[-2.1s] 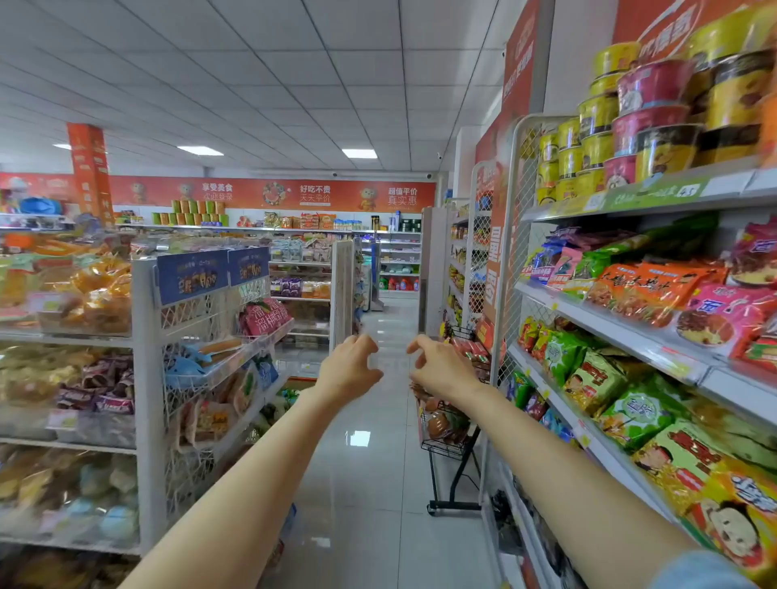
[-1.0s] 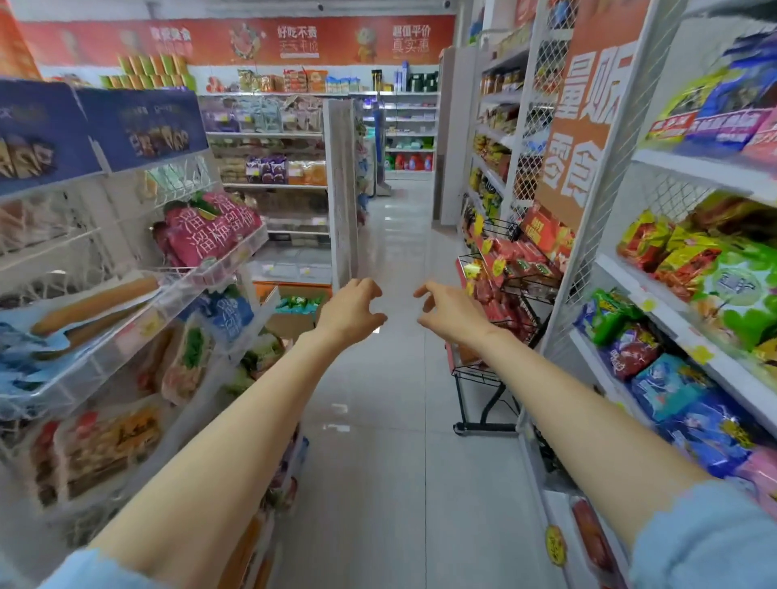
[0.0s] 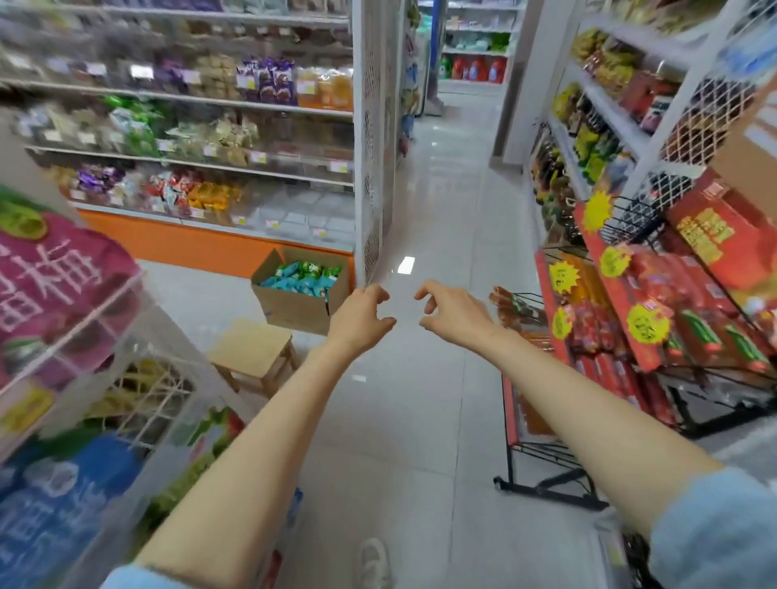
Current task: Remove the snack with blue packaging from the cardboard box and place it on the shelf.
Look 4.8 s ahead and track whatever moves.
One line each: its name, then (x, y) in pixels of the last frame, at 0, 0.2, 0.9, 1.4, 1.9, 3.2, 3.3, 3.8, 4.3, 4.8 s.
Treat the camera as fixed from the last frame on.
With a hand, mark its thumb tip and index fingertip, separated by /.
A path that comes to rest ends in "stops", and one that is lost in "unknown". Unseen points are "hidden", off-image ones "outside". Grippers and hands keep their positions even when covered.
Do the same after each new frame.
left hand: (394, 315)/(385, 292) (362, 274)/(356, 258) (358, 200)/(352, 194) (340, 185)/(336, 181) (311, 175)/(310, 173) (294, 203)/(296, 206) (295, 212)/(297, 215) (305, 265)/(308, 267) (308, 285)/(313, 277) (305, 277)/(310, 269)
right hand: (425, 316)/(417, 294) (399, 274)/(393, 257) (376, 191)/(370, 185) (363, 174)/(357, 171) (328, 170)/(327, 168) (302, 204)/(303, 204) (303, 214)/(304, 213) (313, 263)/(315, 263) (317, 277)/(317, 275) (325, 285)/(324, 277)

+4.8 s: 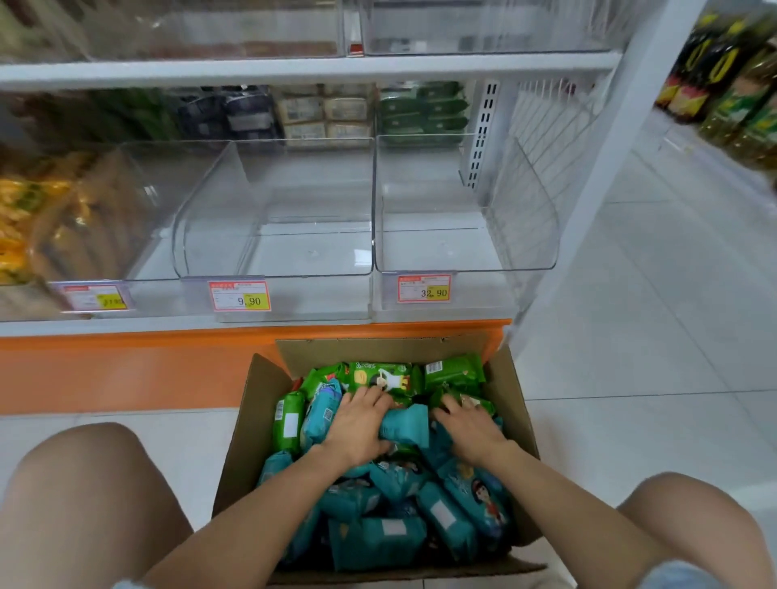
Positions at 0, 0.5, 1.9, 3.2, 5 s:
teal-blue snack packet: (404, 425) (385, 445) (381, 426) outside hidden
teal-blue snack packet: (438, 444) (428, 425) (431, 425) outside outside
left hand: (394, 437)/(394, 396) (385, 460)/(367, 420) (387, 425)/(383, 396) unknown
right hand: (457, 438)/(434, 406) (427, 439)/(410, 393) (412, 451)/(428, 400) unknown

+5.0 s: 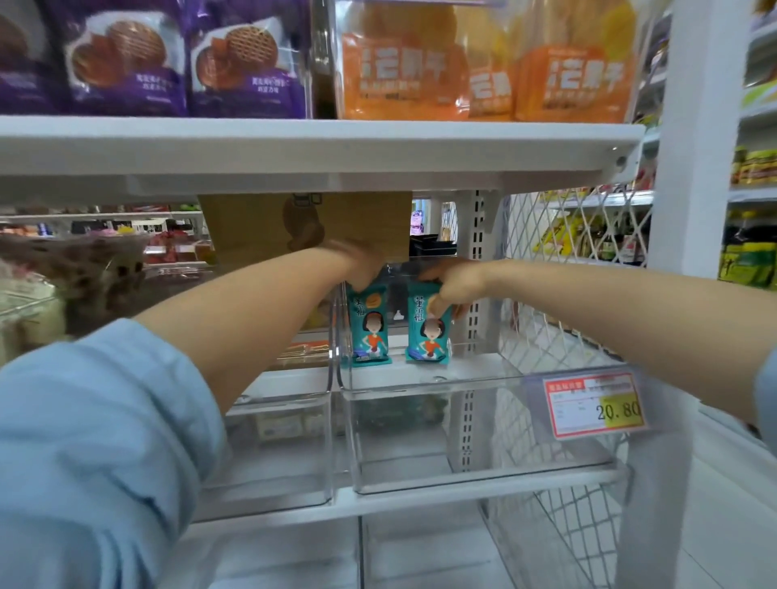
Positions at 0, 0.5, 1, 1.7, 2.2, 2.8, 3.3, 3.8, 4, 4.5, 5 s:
teal-blue snack packet: (429, 323) (406, 319) (407, 321) (406, 330) stops
teal-blue snack packet: outside outside outside outside outside outside outside outside outside outside (430, 267)
teal-blue snack packet: outside outside outside outside outside outside outside outside outside outside (636, 284)
right hand: (427, 314)/(425, 293) (406, 313)/(401, 290) (408, 301)/(414, 278) outside outside outside outside outside outside outside (549, 177)/(574, 201)

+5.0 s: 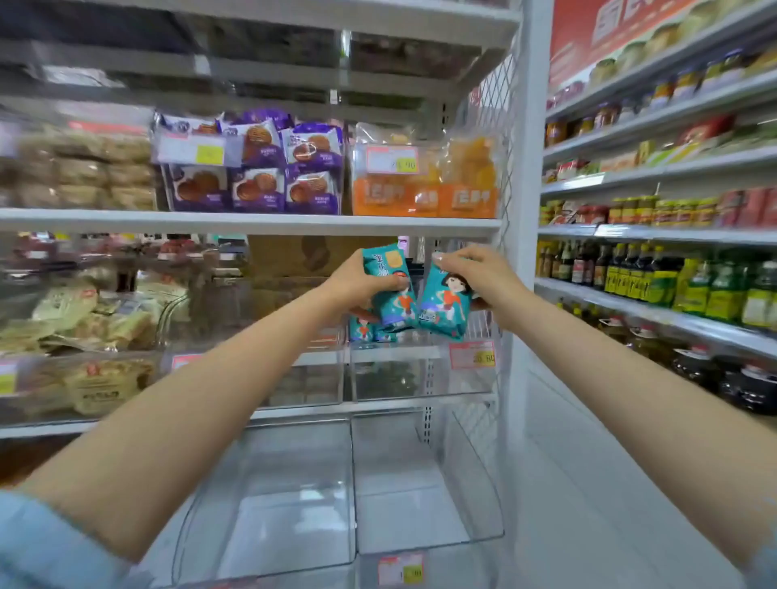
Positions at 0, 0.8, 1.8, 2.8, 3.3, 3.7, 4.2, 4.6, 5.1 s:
teal-blue snack packet: (391, 287) (407, 298) (409, 318) stops
teal-blue snack packet: (446, 295) (436, 306) (432, 318) stops
left hand: (410, 281)/(389, 264) (415, 295)/(409, 265) (410, 301)/(404, 291) (394, 294)/(394, 271) outside outside outside outside outside
right hand: (432, 257)/(443, 264) (426, 305)/(428, 287) (433, 300)/(418, 280) (416, 305)/(410, 278) outside outside outside outside outside

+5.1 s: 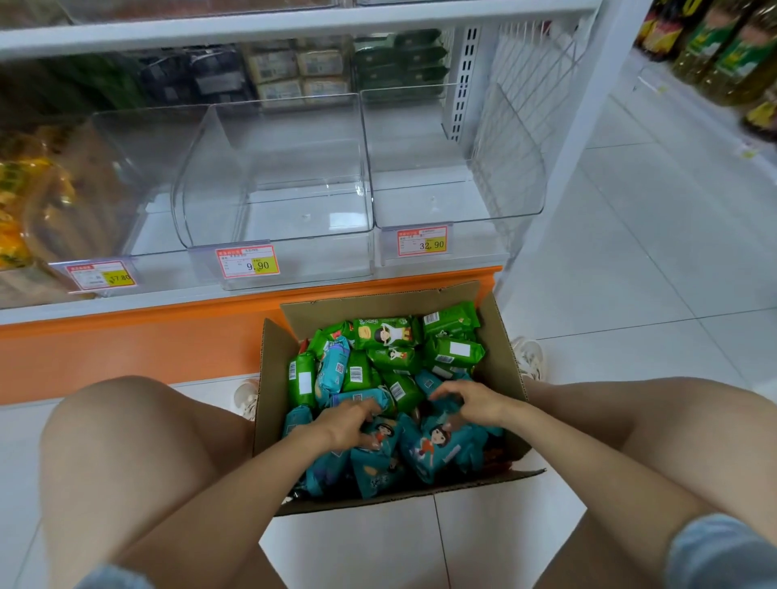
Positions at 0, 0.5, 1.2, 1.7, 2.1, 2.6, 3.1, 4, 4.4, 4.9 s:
teal-blue snack packet: (379, 438) (384, 442) (386, 452) (380, 458) (381, 373) outside outside outside outside outside
teal-blue snack packet: (431, 446) (427, 445) (425, 446) (419, 448) (429, 369) outside outside outside outside outside
left hand: (377, 445)/(380, 408) (394, 463)/(398, 404) (398, 471)/(398, 426) (384, 439)/(380, 421) (383, 368)/(387, 329) outside outside outside outside outside
right hand: (444, 427)/(430, 398) (436, 435)/(427, 410) (431, 436)/(416, 411) (414, 436)/(404, 414) (420, 359)/(414, 333) outside outside outside outside outside

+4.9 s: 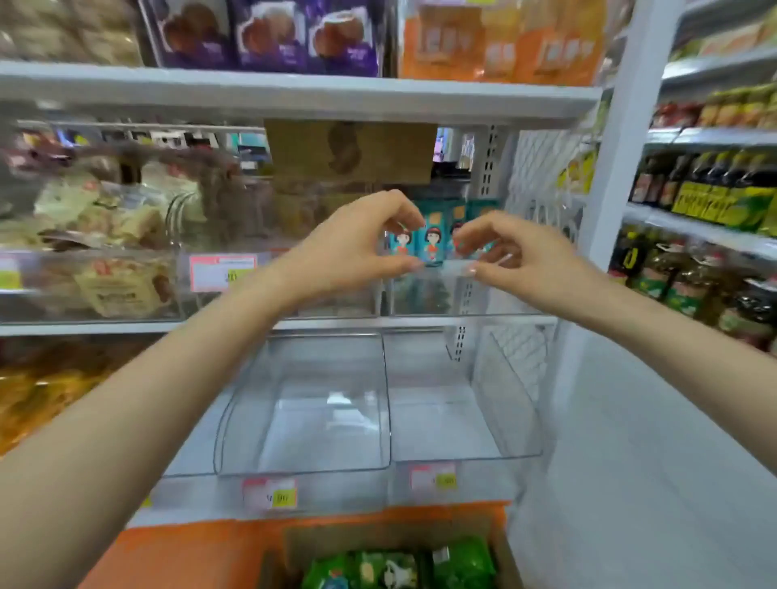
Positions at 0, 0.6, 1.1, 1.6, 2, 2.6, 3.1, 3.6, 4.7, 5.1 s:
teal-blue snack packet: outside outside outside outside outside (424, 490) (463, 206) (452, 211) (459, 234) (461, 226)
teal-blue snack packet: outside outside outside outside outside (479, 490) (528, 209) (492, 210) (486, 235) (488, 229)
left hand: (420, 260)/(419, 224) outside outside outside outside (436, 493)/(418, 437) (482, 186)/(455, 170) (468, 209)/(450, 175) (467, 221)/(462, 197) (443, 228)/(447, 191)
right hand: (460, 274)/(452, 243) outside outside outside outside (468, 485)/(470, 447) (506, 184)/(516, 173) (479, 210)/(491, 176) (488, 222)/(477, 200) (484, 246)/(477, 206)

